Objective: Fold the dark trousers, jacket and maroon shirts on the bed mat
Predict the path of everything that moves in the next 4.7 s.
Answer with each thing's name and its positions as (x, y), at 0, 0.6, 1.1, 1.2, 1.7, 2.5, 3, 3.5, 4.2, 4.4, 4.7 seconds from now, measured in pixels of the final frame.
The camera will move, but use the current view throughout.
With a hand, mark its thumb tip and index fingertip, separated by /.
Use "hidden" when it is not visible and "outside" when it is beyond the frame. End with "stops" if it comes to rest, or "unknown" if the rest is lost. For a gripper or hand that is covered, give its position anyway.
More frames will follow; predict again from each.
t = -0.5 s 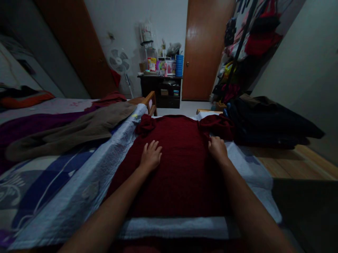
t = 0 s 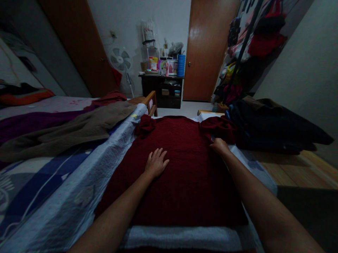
right hand: (211, 145)/(213, 146) (208, 136)/(211, 139) (210, 140)/(214, 138) (211, 144)/(216, 142) (216, 159)/(220, 154) (229, 196)/(229, 178) (233, 198)/(233, 182) (184, 178)/(186, 167) stops

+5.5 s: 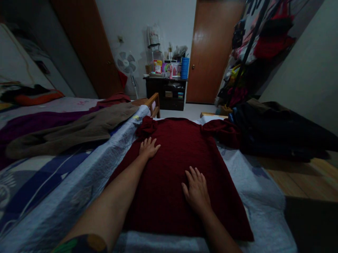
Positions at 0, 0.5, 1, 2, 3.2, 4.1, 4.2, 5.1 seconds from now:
right hand: (185, 183)/(185, 172) (188, 182)/(187, 173) (172, 153)/(176, 145) (180, 142)/(184, 137) (180, 142)/(183, 137) (180, 142)/(183, 137) (180, 142)/(183, 137) (184, 131)/(187, 128)

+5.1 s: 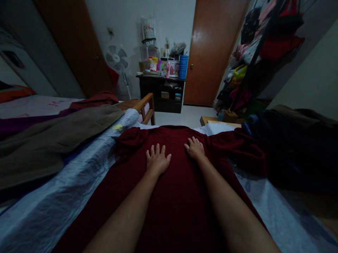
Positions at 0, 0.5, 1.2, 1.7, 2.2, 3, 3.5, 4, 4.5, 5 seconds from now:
right hand: (185, 145)/(189, 139) (186, 138)/(187, 134) (195, 134)/(194, 131) (197, 135)/(195, 132) (195, 134)/(193, 134) (197, 133)/(196, 131) (193, 137)/(195, 132) (189, 138)/(194, 134) stops

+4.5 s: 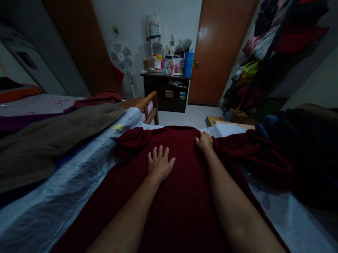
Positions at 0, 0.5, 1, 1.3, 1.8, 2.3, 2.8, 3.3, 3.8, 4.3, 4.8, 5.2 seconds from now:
right hand: (196, 137)/(199, 135) (195, 139)/(198, 135) (197, 139)/(200, 134) (193, 145)/(195, 138) (181, 157)/(183, 149) stops

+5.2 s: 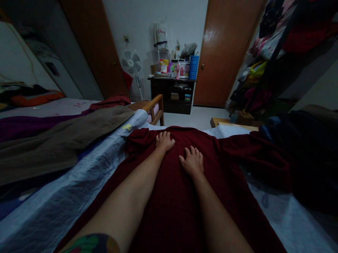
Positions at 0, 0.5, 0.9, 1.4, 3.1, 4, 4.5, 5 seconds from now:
left hand: (173, 140)/(170, 133) (170, 139)/(170, 136) (168, 139)/(168, 136) (168, 139)/(167, 136) (166, 171)/(160, 158) (162, 173)/(163, 167) (171, 188)/(165, 173) (155, 193)/(152, 177)

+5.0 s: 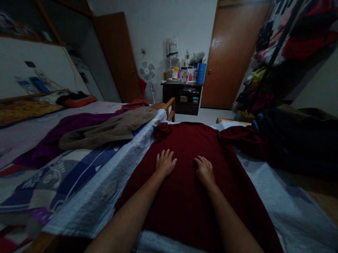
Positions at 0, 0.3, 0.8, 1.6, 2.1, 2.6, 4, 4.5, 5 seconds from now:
left hand: (176, 159)/(173, 152) (176, 159)/(172, 151) (175, 159)/(172, 152) (173, 161)/(175, 155) (178, 175)/(174, 163) (178, 175)/(173, 162) (173, 188)/(170, 173) (173, 190)/(173, 178) (188, 210)/(190, 190)
right hand: (200, 166)/(195, 159) (194, 167)/(191, 161) (201, 168)/(203, 160) (204, 175)/(206, 167) (204, 175)/(208, 167) (197, 178)/(199, 167) (209, 182)/(211, 172) (199, 197)/(199, 182) (203, 196)/(203, 182)

